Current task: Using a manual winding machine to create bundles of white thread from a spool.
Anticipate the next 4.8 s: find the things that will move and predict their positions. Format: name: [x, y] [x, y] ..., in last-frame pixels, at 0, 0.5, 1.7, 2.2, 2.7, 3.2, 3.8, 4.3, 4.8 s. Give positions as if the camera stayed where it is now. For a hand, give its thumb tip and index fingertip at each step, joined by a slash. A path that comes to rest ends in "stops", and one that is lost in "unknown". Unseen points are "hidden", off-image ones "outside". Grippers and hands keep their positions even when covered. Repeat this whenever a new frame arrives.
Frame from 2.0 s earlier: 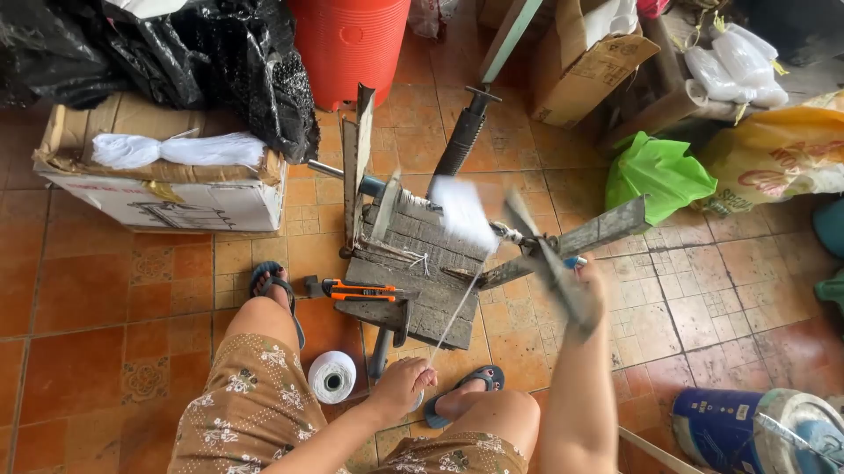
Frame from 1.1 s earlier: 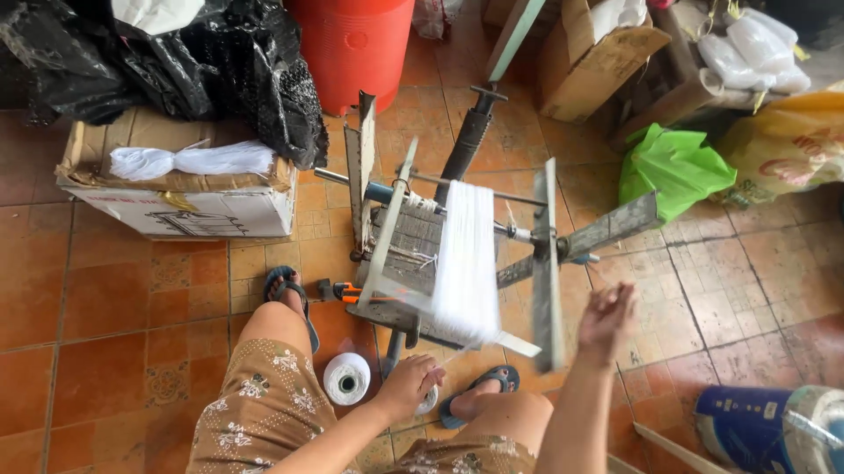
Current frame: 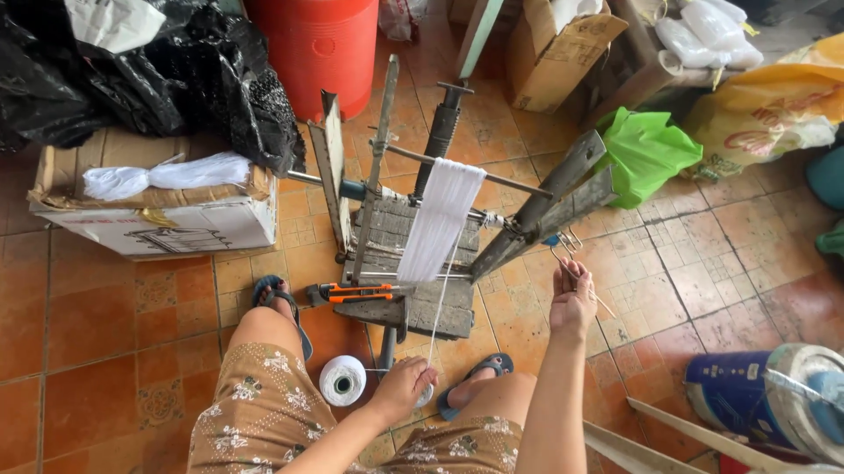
metal winding reel with white thread: [440, 220] [440, 247] [470, 177] [454, 233] [439, 241] [444, 199] [459, 170] [470, 205] [442, 243]
thin crank pull cord: [564, 261] [572, 247] [609, 202] [581, 244] [576, 260] [569, 234] [588, 220] [591, 227] [585, 258]
white thread strand: [438, 316] [432, 353] [454, 298] [460, 330] [455, 318] [451, 307] [444, 307] [454, 313] hidden
right hand: [590, 276]/[577, 266] [592, 241]/[578, 251] [612, 194]/[607, 215] [606, 240]/[585, 243] [593, 266]/[580, 268] [581, 223]/[572, 227] [602, 207]/[592, 215] [609, 211]/[601, 210] [613, 262]/[603, 265]

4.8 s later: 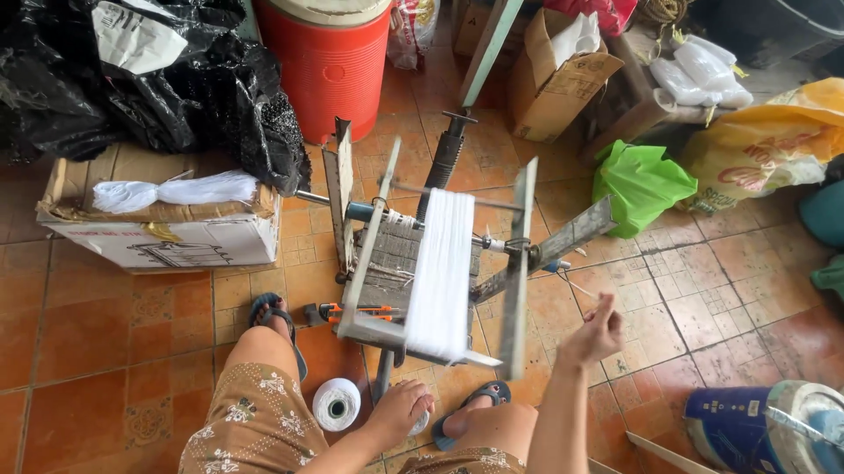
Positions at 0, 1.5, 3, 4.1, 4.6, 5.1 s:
metal winding reel with white thread: [442, 270] [472, 234] [464, 199] [445, 274] [450, 233] [465, 202]
thin crank pull cord: [583, 291] [592, 266] [580, 264] [588, 288] [563, 268] [581, 266]
white thread strand: hidden [456, 349] [416, 316] [406, 358] [407, 312] [402, 320]
left hand: [432, 395]/[429, 413] [435, 396]/[432, 415] [404, 371]/[403, 388] [397, 371]/[397, 388] stops
right hand: [610, 296]/[600, 299] [610, 269]/[598, 270] [599, 235]/[595, 247] [627, 286]/[616, 293] [567, 256]/[535, 267] [598, 245]/[598, 259]

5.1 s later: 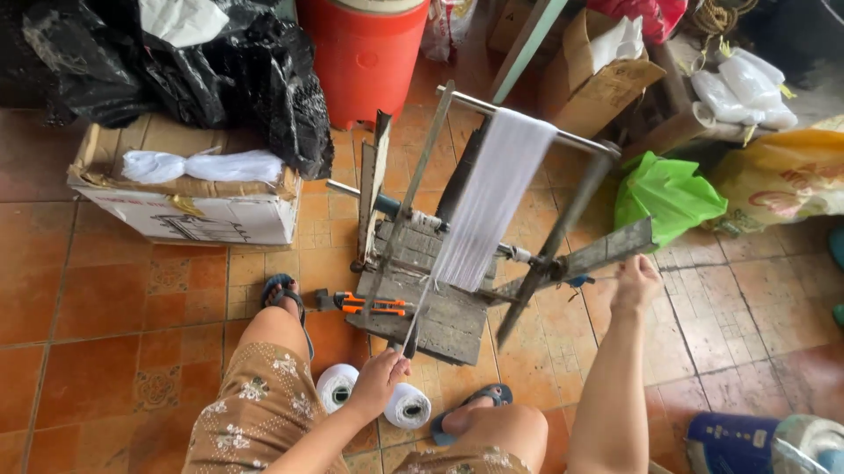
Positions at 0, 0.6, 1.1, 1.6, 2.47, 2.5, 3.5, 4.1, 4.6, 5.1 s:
metal winding reel with white thread: [492, 200] [495, 198] [502, 238] [497, 203] [472, 262] [480, 257] [464, 261] [471, 221] [484, 259] [464, 252]
thin crank pull cord: [607, 276] [612, 275] [629, 293] [611, 264] [612, 275] [612, 275] [602, 286] [587, 275] [620, 269] [613, 302]
white thread strand: [418, 313] [421, 315] [432, 305] [417, 309] [421, 327] [425, 319] [406, 346] [421, 310] [438, 326] [412, 338]
right hand: [626, 257]/[626, 272] [637, 260]/[630, 275] [662, 288]/[645, 292] [645, 240]/[626, 249] [645, 257]/[627, 265] [648, 250]/[632, 262] [615, 282]/[607, 285] [609, 271]/[605, 275] [643, 246]/[640, 260] [642, 311]/[630, 309]

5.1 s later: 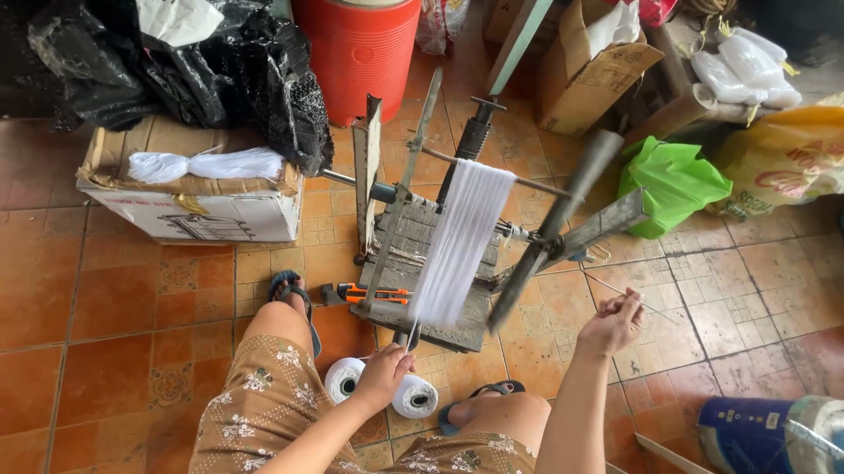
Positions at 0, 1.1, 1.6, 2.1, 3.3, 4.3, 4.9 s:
metal winding reel with white thread: [462, 242] [462, 235] [470, 227] [470, 227] [470, 227] [469, 199] [465, 254]
thin crank pull cord: [611, 287] [577, 284] [578, 286] [578, 286] [589, 291] [613, 258] [603, 280]
white thread strand: [414, 329] [405, 340] [405, 336] [408, 332] [419, 284] [427, 302] [421, 342]
left hand: [412, 356]/[411, 373] [398, 372]/[391, 395] [390, 383]/[384, 405] [389, 388]/[383, 409] [438, 299]/[413, 293] [416, 344]/[418, 361] [422, 349]/[424, 365]
right hand: [640, 294]/[628, 293] [592, 301]/[584, 296] [591, 309]/[584, 304] [591, 309]/[583, 304] [610, 315]/[598, 309] [633, 266]/[627, 272] [641, 280]/[617, 288]

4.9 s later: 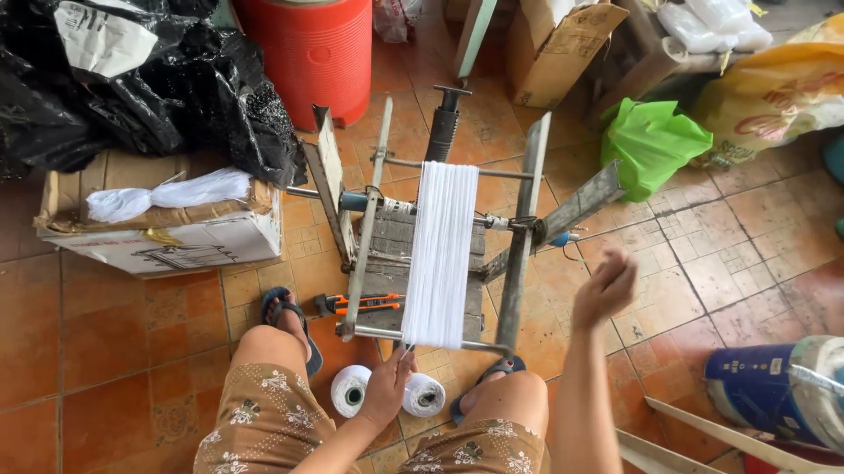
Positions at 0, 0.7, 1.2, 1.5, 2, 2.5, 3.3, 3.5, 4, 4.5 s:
metal winding reel with white thread: [442, 250] [443, 220] [442, 223] [442, 251] [447, 192] [458, 228] [462, 185] [444, 202] [461, 174] [452, 243]
thin crank pull cord: [583, 261] [608, 232] [568, 282] [580, 264] [574, 241] [592, 229] [610, 188] [575, 239] [589, 235] [583, 254]
white thread strand: [407, 349] [407, 305] [409, 304] [408, 349] [411, 312] [421, 297] [420, 302] [417, 313] [419, 305] [422, 324]
right hand: [620, 256]/[598, 266] [634, 229]/[625, 231] [591, 306]/[569, 301] [604, 263]/[584, 276] [589, 227]/[591, 233] [612, 205]/[601, 210] [603, 209]/[599, 216] [580, 230]/[580, 231] [590, 203]/[591, 214] [605, 248]/[603, 255]

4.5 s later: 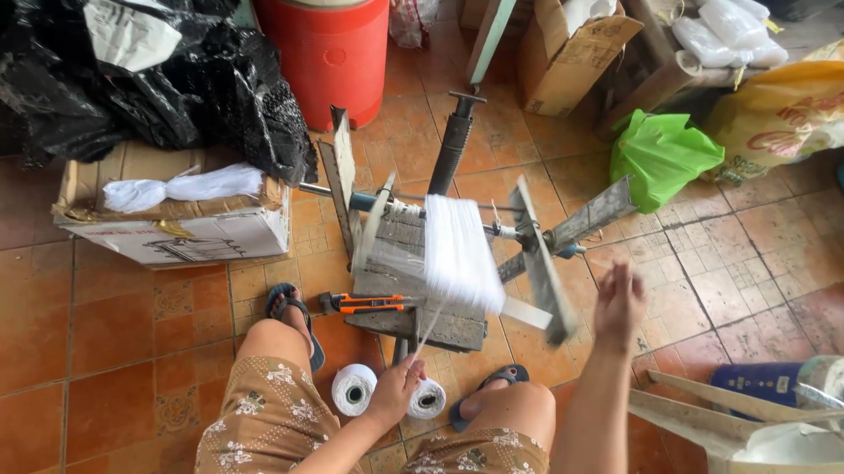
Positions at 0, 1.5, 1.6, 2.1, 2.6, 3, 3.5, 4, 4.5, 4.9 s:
metal winding reel with white thread: [462, 250] [464, 248] [478, 200] [450, 246] [465, 184] [452, 261] [459, 221] [468, 247] [448, 258] [452, 255]
thin crank pull cord: [593, 269] [598, 264] [611, 235] [592, 263] [602, 231] [591, 272] [611, 258] [585, 256] [563, 266] [563, 266]
white thread strand: [429, 329] [436, 324] [440, 297] [415, 335] [421, 311] [424, 338] [427, 295] [436, 308] [417, 348] [413, 344]
left hand: [421, 361]/[422, 381] [425, 355]/[425, 375] [425, 353]/[426, 374] [420, 346]/[421, 363] [423, 345]/[420, 365] [423, 350]/[421, 371] [421, 346]/[421, 365] [424, 346]/[424, 365] [427, 355]/[426, 374] [419, 375]/[421, 388]
right hand: [616, 264]/[613, 270] [627, 263]/[626, 276] [612, 230]/[615, 242] [606, 266]/[601, 271] [604, 227]/[602, 232] [622, 268]/[619, 281] [606, 255]/[600, 259] [620, 240]/[593, 234] [543, 270]/[532, 272] [552, 292]/[547, 304]

